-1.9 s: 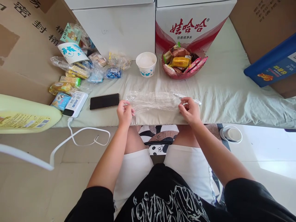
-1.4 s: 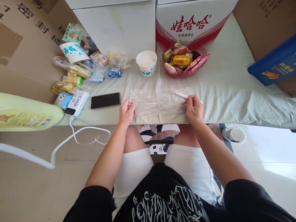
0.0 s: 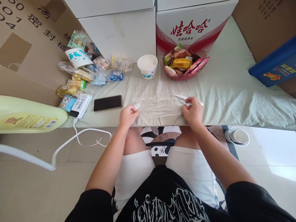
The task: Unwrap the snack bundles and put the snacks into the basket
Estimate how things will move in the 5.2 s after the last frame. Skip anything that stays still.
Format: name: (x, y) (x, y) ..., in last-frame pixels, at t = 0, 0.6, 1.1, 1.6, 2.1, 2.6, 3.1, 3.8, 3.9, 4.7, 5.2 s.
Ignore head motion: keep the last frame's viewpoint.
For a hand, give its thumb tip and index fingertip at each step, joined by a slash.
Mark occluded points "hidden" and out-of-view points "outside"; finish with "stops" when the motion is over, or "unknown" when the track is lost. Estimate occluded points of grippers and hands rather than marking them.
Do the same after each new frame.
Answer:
clear plastic wrap: (158, 106) (156, 105) (156, 107) (161, 110) (164, 108) (167, 106) (169, 106) (169, 105) (166, 104) (167, 104) (171, 115)
left hand: (138, 112)/(134, 114) (139, 115)/(138, 114) (163, 124)/(165, 125) (162, 116)/(158, 118) (156, 109)/(157, 112) (158, 106)/(160, 108) (159, 106)/(161, 107) (158, 109)/(160, 104) (158, 110)/(163, 105) (162, 111)/(166, 106) (164, 126)/(169, 123)
right hand: (185, 106)/(185, 102) (180, 108)/(175, 106) (185, 105)/(182, 101) (171, 120)/(169, 105) (169, 119)/(168, 113) (174, 111)/(174, 107) (175, 108)/(180, 97) (178, 109)/(177, 101) (172, 115)/(168, 108) (172, 119)/(169, 109) (181, 126)/(174, 121)

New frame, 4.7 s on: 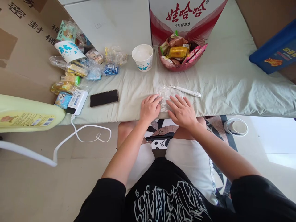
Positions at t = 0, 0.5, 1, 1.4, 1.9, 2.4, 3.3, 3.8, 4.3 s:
clear plastic wrap: (164, 97) (169, 108) (166, 108) (163, 118) (163, 118) (160, 114) (134, 39) hidden hidden
left hand: (159, 104)/(163, 99) (161, 118)/(166, 115) (151, 106)/(153, 105) (147, 106)/(148, 106) (163, 116)/(160, 120) (153, 102)/(157, 110) (145, 92)/(139, 100) (146, 93)/(141, 101) (147, 93)/(142, 101)
right hand: (169, 111)/(166, 102) (178, 118)/(172, 113) (178, 107)/(178, 99) (172, 120)/(168, 119) (169, 120)/(168, 123) (170, 105)/(168, 110) (141, 42)/(136, 41) unknown

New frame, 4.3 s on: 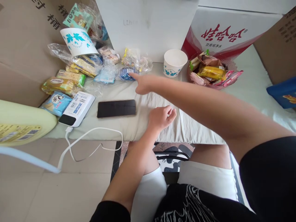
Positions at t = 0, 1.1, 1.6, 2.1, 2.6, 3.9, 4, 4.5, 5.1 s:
clear plastic wrap: (128, 71) (184, 98) (178, 100) (177, 103) (177, 106) (181, 112) (182, 110) (171, 104) (180, 112)
blue snack packets: (128, 74) (184, 101) (180, 102) (179, 104) (179, 108) (182, 115) (183, 113) (172, 107) (180, 113)
white utility knife: (210, 112) (210, 112) (210, 112) (210, 112) (210, 112) (210, 112) (210, 112) (210, 112) (217, 114)
left hand: (175, 110)/(168, 117) (168, 105)/(160, 96) (180, 93)/(167, 93) (174, 105)/(175, 105) (181, 103)/(179, 99) (189, 116)/(190, 106) (188, 113)/(184, 101) (180, 107)/(168, 104) (182, 110)/(175, 111)
right hand: (139, 82)/(132, 77) (189, 112)/(189, 97) (188, 112)/(186, 99) (189, 113)/(185, 98) (186, 120)/(182, 102) (190, 110)/(187, 105) (191, 110)/(186, 105) (194, 109)/(191, 106) (216, 120)/(210, 120)

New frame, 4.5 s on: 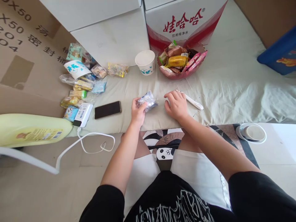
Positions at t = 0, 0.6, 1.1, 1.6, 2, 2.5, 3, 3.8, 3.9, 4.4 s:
clear plastic wrap: (148, 101) (156, 106) (155, 107) (156, 107) (154, 105) (160, 104) (162, 109) (162, 106) (164, 108) (151, 110)
blue snack packets: (148, 102) (155, 106) (154, 107) (155, 108) (153, 105) (156, 104) (158, 109) (157, 108) stops
white utility knife: (191, 101) (186, 101) (162, 111) (178, 122) (174, 96) stops
left hand: (147, 102)/(142, 100) (152, 103)/(149, 106) (152, 103)/(149, 107) (151, 102)/(147, 108) (146, 100)/(148, 98) (159, 107)/(154, 98) (154, 104)/(153, 102) (155, 105)/(150, 101) (155, 105)/(153, 104) (130, 101)/(131, 103)
right hand: (167, 101)/(164, 99) (186, 107)/(184, 108) (166, 117)/(163, 122) (180, 126)/(177, 124) (178, 106)/(174, 98) (170, 110)/(167, 100) (175, 108)/(168, 108) (179, 107)/(175, 105) (181, 108)/(176, 105) (166, 110)/(164, 103)

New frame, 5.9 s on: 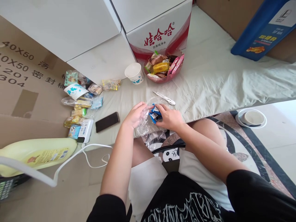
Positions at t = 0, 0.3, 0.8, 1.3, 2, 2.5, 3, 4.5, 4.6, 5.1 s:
clear plastic wrap: (148, 125) (149, 122) (159, 115) (159, 112) (156, 114) (142, 131) (151, 118) (147, 110) (152, 107) (155, 108)
blue snack packets: (155, 114) (160, 107) hidden hidden (167, 49) stops
left hand: (150, 103)/(146, 107) (145, 100)/(142, 105) (145, 109)/(145, 112) (146, 110)/(144, 114) (145, 109)/(144, 113) (137, 113)/(135, 117) (131, 109)/(134, 105) (109, 110)/(107, 106) (119, 107)/(111, 101) (136, 110)/(133, 108)
right hand: (156, 121)/(155, 105) (160, 110)/(159, 102) unknown

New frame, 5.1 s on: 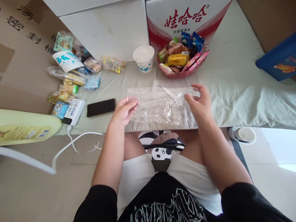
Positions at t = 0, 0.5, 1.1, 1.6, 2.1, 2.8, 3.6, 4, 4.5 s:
clear plastic wrap: (160, 106) (149, 111) (154, 100) (155, 112) (155, 108) (159, 102) (159, 97) (149, 85) hidden
left hand: (139, 103)/(135, 100) (136, 99)/(143, 101) (154, 101)/(151, 100) (139, 94)/(143, 104) (147, 103)/(143, 90) (151, 101)/(150, 98) (152, 99)/(150, 93) (148, 80)/(145, 80) (150, 60)/(152, 61)
right hand: (187, 95)/(191, 86) (156, 119)/(157, 117) (164, 96)/(163, 100) (172, 99)/(170, 100) (163, 99)/(167, 98) (165, 100)/(165, 96) (167, 100)/(169, 100) (172, 89)/(173, 89) (165, 82)/(164, 86)

